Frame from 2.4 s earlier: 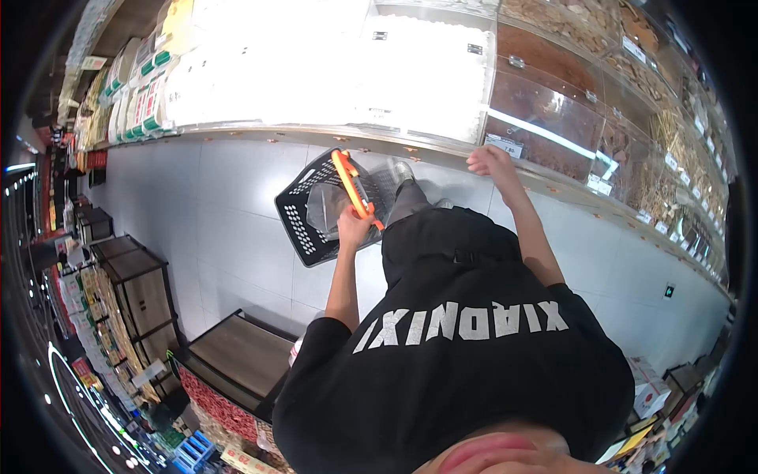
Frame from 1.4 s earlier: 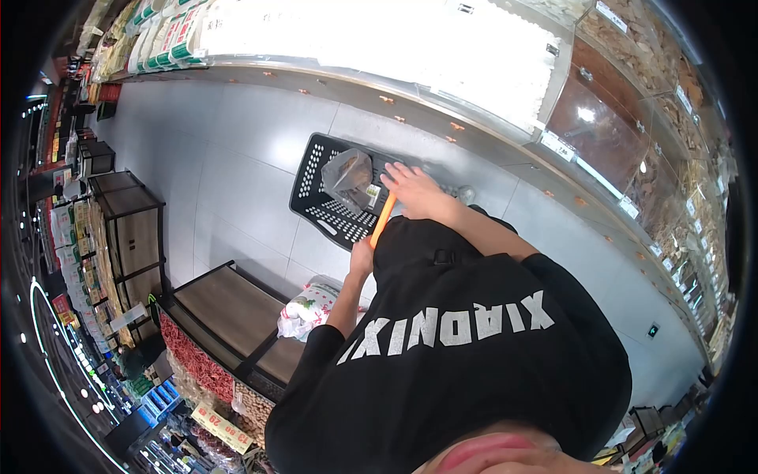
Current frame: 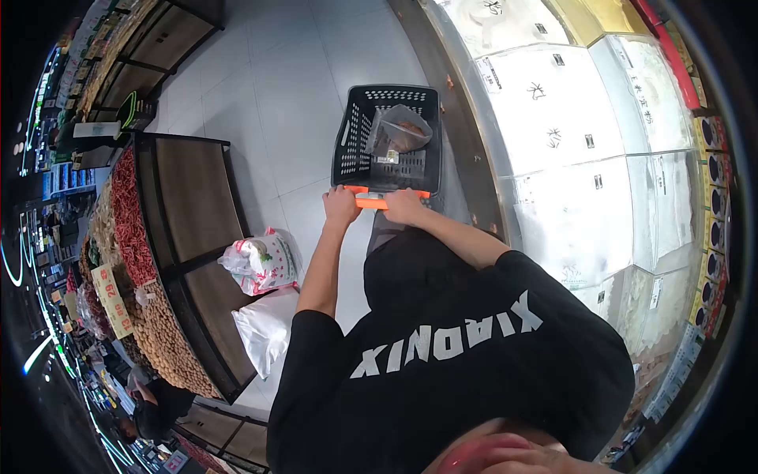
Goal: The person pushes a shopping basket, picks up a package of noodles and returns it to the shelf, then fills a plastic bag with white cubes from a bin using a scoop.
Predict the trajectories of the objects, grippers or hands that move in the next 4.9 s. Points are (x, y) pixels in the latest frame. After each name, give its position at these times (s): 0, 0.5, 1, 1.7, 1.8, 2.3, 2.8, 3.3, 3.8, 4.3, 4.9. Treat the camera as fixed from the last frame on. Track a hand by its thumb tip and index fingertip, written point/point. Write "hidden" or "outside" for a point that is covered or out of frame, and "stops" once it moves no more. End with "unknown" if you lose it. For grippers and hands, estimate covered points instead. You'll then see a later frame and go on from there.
black shopping basket with orange handle: (388, 142) (378, 96) (367, 66) (354, 12) (351, 8) outside outside outside outside outside outside
gray noodle package with red label: (375, 134) (338, 82) (326, 50) outside outside outside outside outside outside outside outside
clear plastic bag of brown pieces: (403, 129) (379, 83) (364, 54) (357, 2) outside outside outside outside outside outside outside
left hand: (358, 203)/(352, 197) (369, 161)/(363, 157) (372, 122)/(367, 122) (354, 48)/(350, 51) (352, 41)/(348, 45) (338, 10)/(336, 13) outside outside outside outside outside
right hand: (388, 213)/(390, 205) (378, 157)/(383, 155) (388, 116)/(393, 114) (361, 45)/(366, 44) (358, 38)/(362, 37) (345, 11)/(349, 9) outside outside outside outside outside

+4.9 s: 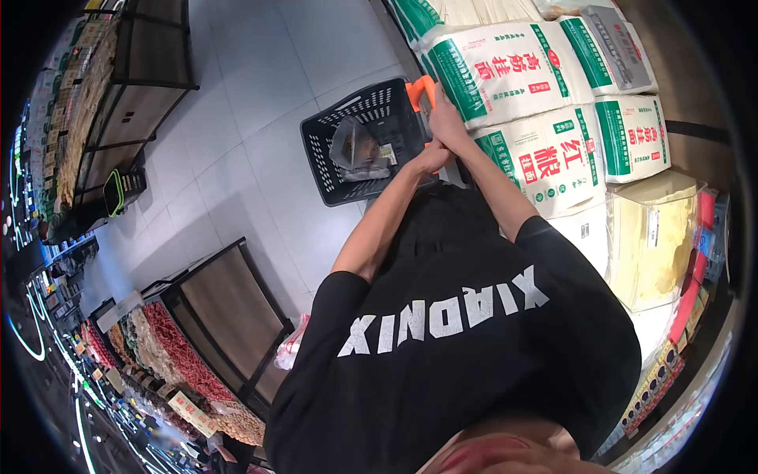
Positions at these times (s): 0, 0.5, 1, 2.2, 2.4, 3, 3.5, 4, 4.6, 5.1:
black shopping basket with orange handle: (367, 141) (361, 148) (338, 154) (373, 148) stops
gray noodle package with red label: (365, 171) (352, 182) (302, 188) (336, 137) (336, 137) (336, 137) (336, 137) (344, 144) stops
clear plastic bag of brown pieces: (355, 146) (346, 153) (319, 159) (347, 146) (350, 147) (354, 140) (357, 145) stops
left hand: (454, 155)/(457, 136) (364, 202)/(361, 198) (332, 248)/(333, 250) (344, 169)/(346, 182) (345, 172)/(345, 180) (352, 164)/(354, 170) (344, 166)/(347, 169) (356, 175)/(348, 178) (362, 178)/(350, 182) (363, 170)/(363, 175)
right hand: (433, 108)/(442, 84) (425, 105)/(436, 97) (403, 125)/(408, 108) (351, 150)/(365, 153) (350, 153)/(365, 155) (365, 151)/(371, 153) (378, 166)/(383, 168) (385, 166)/(390, 168) (384, 162)/(393, 169) (381, 160)/(381, 166)

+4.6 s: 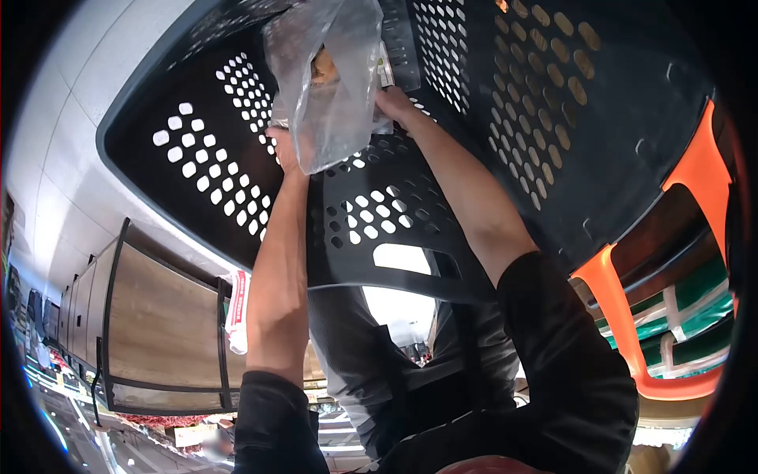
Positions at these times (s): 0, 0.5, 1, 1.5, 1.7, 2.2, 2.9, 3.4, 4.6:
gray noodle package with red label: (332, 110) (321, 121) (355, 137) (385, 219) outside hidden outside outside hidden
left hand: (313, 123)/(282, 128) (318, 111)/(314, 111) (333, 114)/(339, 110) (342, 163)/(340, 158) (346, 315)/(333, 276) outside outside outside unknown
right hand: (368, 90)/(380, 97) (365, 90)/(359, 98) (353, 134)/(371, 123) (365, 198)/(393, 168) (433, 327)/(418, 275) outside outside (531, 453)/(542, 447) (671, 401)/(681, 374)

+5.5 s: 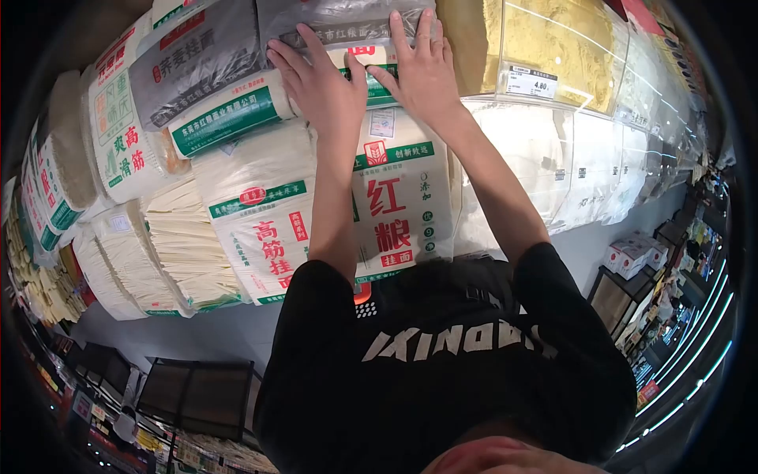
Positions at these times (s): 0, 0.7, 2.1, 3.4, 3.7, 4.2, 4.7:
black shopping basket with orange handle: (365, 306) (365, 306) (365, 306) (377, 322) (396, 324) (419, 320) (441, 322)
gray noodle package with red label: (346, 19) (366, 37) (333, 15) (401, 65) stops
clear plastic bag of brown pieces: (333, 275) (333, 275) hidden (333, 273) (347, 275) (366, 252) (411, 240)
left hand: (353, 54)/(306, 26) (310, 281)/(277, 279) (317, 66)/(262, 51) (391, 297)/(390, 296) (433, 315)/(436, 318) (460, 343)/(453, 341) (435, 369)/(431, 369)
right hand: (370, 66)/(396, 15) (398, 201)/(408, 162) outside (473, 303)/(472, 285) (480, 315)/(480, 298) (469, 337)/(467, 334) (447, 373)/(449, 366)

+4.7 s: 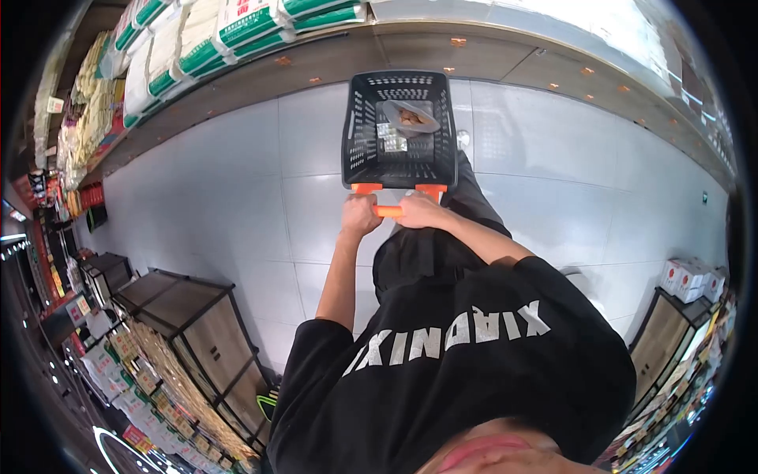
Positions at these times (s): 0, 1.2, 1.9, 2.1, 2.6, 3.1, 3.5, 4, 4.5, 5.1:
black shopping basket with orange handle: (399, 133) (520, 124) (605, 126) (616, 124) (647, 133) (669, 153) (681, 159) (691, 163) (694, 160) (703, 168)
clear plastic bag of brown pieces: (409, 117) (559, 133) (640, 142) (650, 139) (675, 133) (695, 158) (705, 166) (711, 166) (711, 155) (722, 170)
left hand: (381, 210)/(374, 206) (447, 108)/(450, 97) (562, 106)/(568, 85) (577, 102)/(582, 82) (625, 109)/(633, 103) (651, 134)/(656, 130) (671, 146)/(671, 140) (684, 156)/(685, 151) (686, 146)/(687, 144) (703, 158)/(707, 157)
right hand: (397, 219)/(406, 213) (447, 145)/(453, 151) (573, 122)/(579, 124) (587, 115)/(591, 117) (626, 124)/(626, 130) (656, 152)/(655, 156) (670, 160)/(669, 162) (684, 169)/(683, 170) (693, 174)/(691, 175) (697, 176)/(695, 178)

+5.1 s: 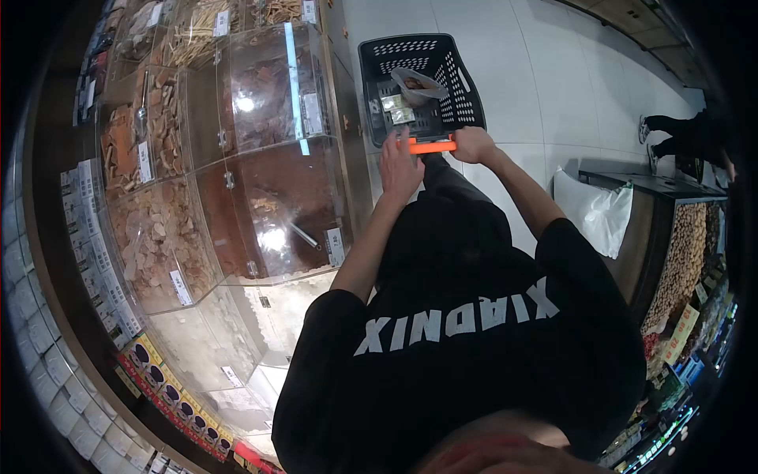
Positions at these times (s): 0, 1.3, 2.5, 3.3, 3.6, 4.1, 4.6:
black shopping basket with orange handle: (419, 91) outside outside outside outside outside outside
clear plastic bag of brown pieces: (418, 84) outside outside outside outside outside outside
left hand: (419, 160)/(404, 130) outside outside outside outside (369, 5)/(371, 9) outside
right hand: (454, 148)/(458, 146) outside outside outside outside outside outside

